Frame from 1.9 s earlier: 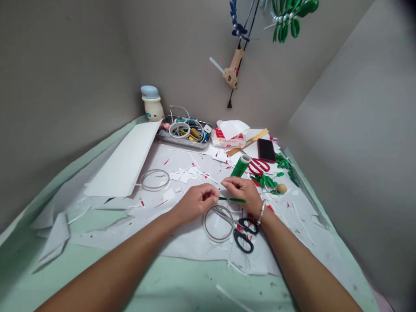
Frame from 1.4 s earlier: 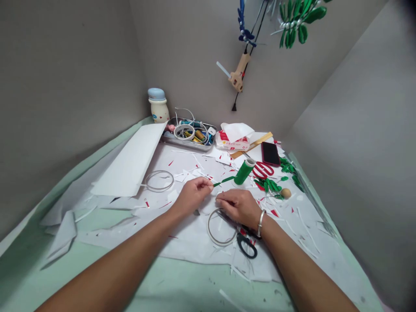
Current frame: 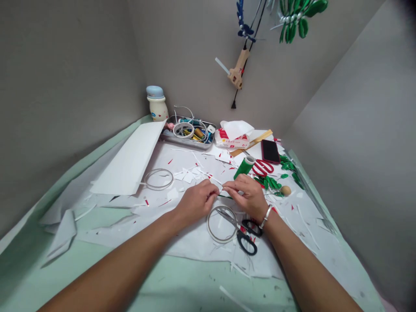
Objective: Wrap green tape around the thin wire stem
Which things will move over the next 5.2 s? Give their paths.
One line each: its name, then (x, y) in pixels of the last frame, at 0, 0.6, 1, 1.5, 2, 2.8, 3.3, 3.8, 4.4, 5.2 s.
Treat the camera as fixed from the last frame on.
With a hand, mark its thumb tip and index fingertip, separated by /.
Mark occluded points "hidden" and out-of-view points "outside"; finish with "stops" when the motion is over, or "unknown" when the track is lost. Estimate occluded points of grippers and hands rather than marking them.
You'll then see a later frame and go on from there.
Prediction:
green-wrapped wire stem: (224, 197) (219, 178) (232, 199) (219, 191) (223, 176) (221, 178) (230, 189) (227, 200) (216, 187) (221, 192)
left hand: (215, 196)/(219, 198) (208, 183)/(210, 184) (220, 196)/(223, 197) (213, 192)/(217, 194) (213, 183)/(212, 182) (211, 183)/(211, 184) (219, 190)/(220, 191) (217, 197)/(221, 200) (211, 189)/(214, 191) (213, 193)/(217, 195)
right hand: (226, 188)/(222, 188) (218, 197)/(215, 195) (229, 184)/(225, 187) (223, 190)/(219, 190) (219, 195)/(217, 195) (219, 196)/(216, 197) (227, 187)/(224, 190) (227, 186)/(223, 189) (221, 192)/(217, 192) (223, 189)/(220, 190)

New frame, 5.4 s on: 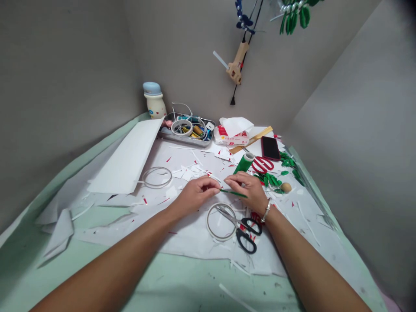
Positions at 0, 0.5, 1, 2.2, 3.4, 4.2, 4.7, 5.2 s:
green-wrapped wire stem: (231, 192) (212, 168) (229, 194) (229, 194) (216, 169) (220, 175) (218, 172) (219, 190)
left hand: (218, 192)/(221, 194) (210, 175)/(210, 175) (221, 196)/(220, 197) (221, 196)/(219, 196) (210, 178)/(208, 177) (213, 181)/(212, 182) (209, 178)/(207, 178) (210, 193)/(214, 195)
right hand: (228, 181)/(225, 184) (227, 188)/(221, 186) (284, 149)/(287, 150) (267, 136)/(284, 134) (258, 170)/(254, 165) (214, 189)/(209, 185) (216, 193)/(210, 193) (222, 184)/(219, 186)

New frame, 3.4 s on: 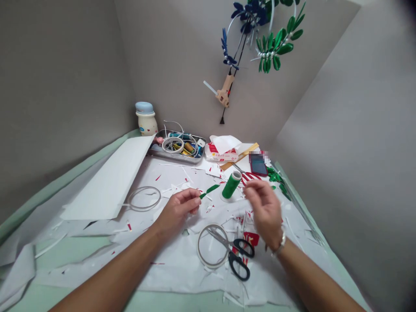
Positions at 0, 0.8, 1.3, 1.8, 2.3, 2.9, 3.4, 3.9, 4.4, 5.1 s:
green-wrapped wire stem: (208, 191) (212, 196) (210, 193) (212, 212) (209, 207) (206, 208) (206, 208) (212, 221) (221, 226) (213, 199)
left hand: (202, 201)/(200, 199) (205, 203)/(204, 204) (201, 200)/(199, 199) (202, 215)/(206, 217) (199, 211)/(202, 210) (200, 210)/(200, 210) (200, 209)/(199, 209) (201, 220)/(203, 221) (210, 224)/(208, 225) (205, 203)/(202, 205)
right hand: (248, 191)/(245, 186) (207, 212)/(201, 208) (208, 215)/(202, 215) (215, 205)/(211, 208) (217, 203)/(214, 206) (215, 208)/(212, 211) (213, 212)/(210, 214) (213, 210)/(209, 214) (212, 208)/(209, 211) (209, 218)/(207, 222)

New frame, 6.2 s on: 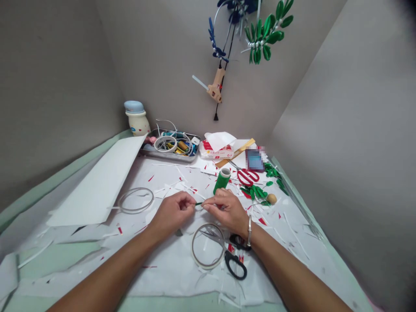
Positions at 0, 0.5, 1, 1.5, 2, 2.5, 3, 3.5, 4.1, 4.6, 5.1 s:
green-wrapped wire stem: (200, 204) (207, 210) (208, 196) (200, 208) (211, 199) (205, 211) (207, 195) (205, 194) (203, 206) (216, 216) (218, 213)
left hand: (193, 208)/(195, 207) (199, 210)/(203, 212) (197, 201)/(198, 200) (195, 208)/(199, 211) (199, 203)/(200, 204) (198, 212)/(202, 215) (196, 201)/(198, 200) (194, 199)/(195, 199) (196, 207)/(200, 209) (201, 214)/(208, 215) (206, 217)/(206, 217)
right hand: (204, 206)/(201, 208) (207, 204)/(205, 207) (203, 210)/(200, 213) (203, 212)/(200, 212) (206, 206)/(202, 209) (205, 208)/(203, 209) (203, 213)/(200, 214) (204, 214)/(201, 214) (208, 206)/(206, 207) (211, 201)/(209, 205) (211, 201)/(208, 205)

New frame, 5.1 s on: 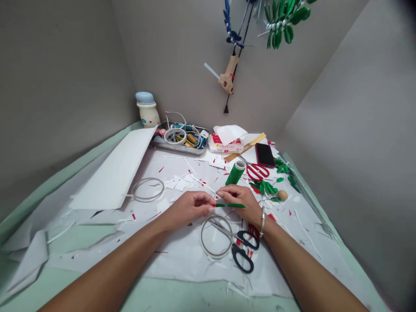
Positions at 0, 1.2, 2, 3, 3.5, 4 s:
green-wrapped wire stem: (228, 205) (215, 184) (215, 187) (224, 211) (215, 187) (226, 209)
left hand: (215, 208)/(215, 208) (205, 190)/(204, 190) (203, 192)/(205, 192) (209, 206)/(216, 209) (203, 193)/(205, 192) (211, 206)/(219, 207)
right hand: (220, 194)/(217, 197) (213, 203)/(211, 205) (212, 205)/(210, 206) (219, 197)/(216, 198) (212, 206)/(210, 205) (222, 192)/(219, 195)

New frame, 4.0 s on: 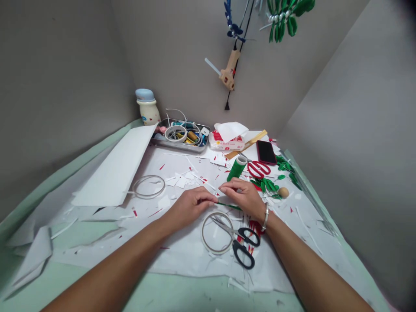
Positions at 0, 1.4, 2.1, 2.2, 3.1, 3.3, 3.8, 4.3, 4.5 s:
green-wrapped wire stem: (227, 205) (216, 181) (218, 183) (216, 181) (215, 187) (224, 207) (215, 184) (226, 194) (217, 180)
left hand: (212, 202)/(219, 203) (205, 187)/(206, 186) (208, 188)/(210, 187) (205, 187)/(206, 186) (202, 190)/(206, 191) (210, 202)/(216, 205) (203, 188)/(205, 188) (212, 194)/(215, 195) (206, 186)/(206, 185)
right hand: (222, 189)/(219, 191) (213, 203)/(211, 204) (216, 197)/(214, 199) (212, 204)/(211, 205) (213, 203)/(211, 202) (221, 193)/(217, 194) (211, 206)/(209, 206) (224, 189)/(219, 191) (213, 203)/(211, 205)

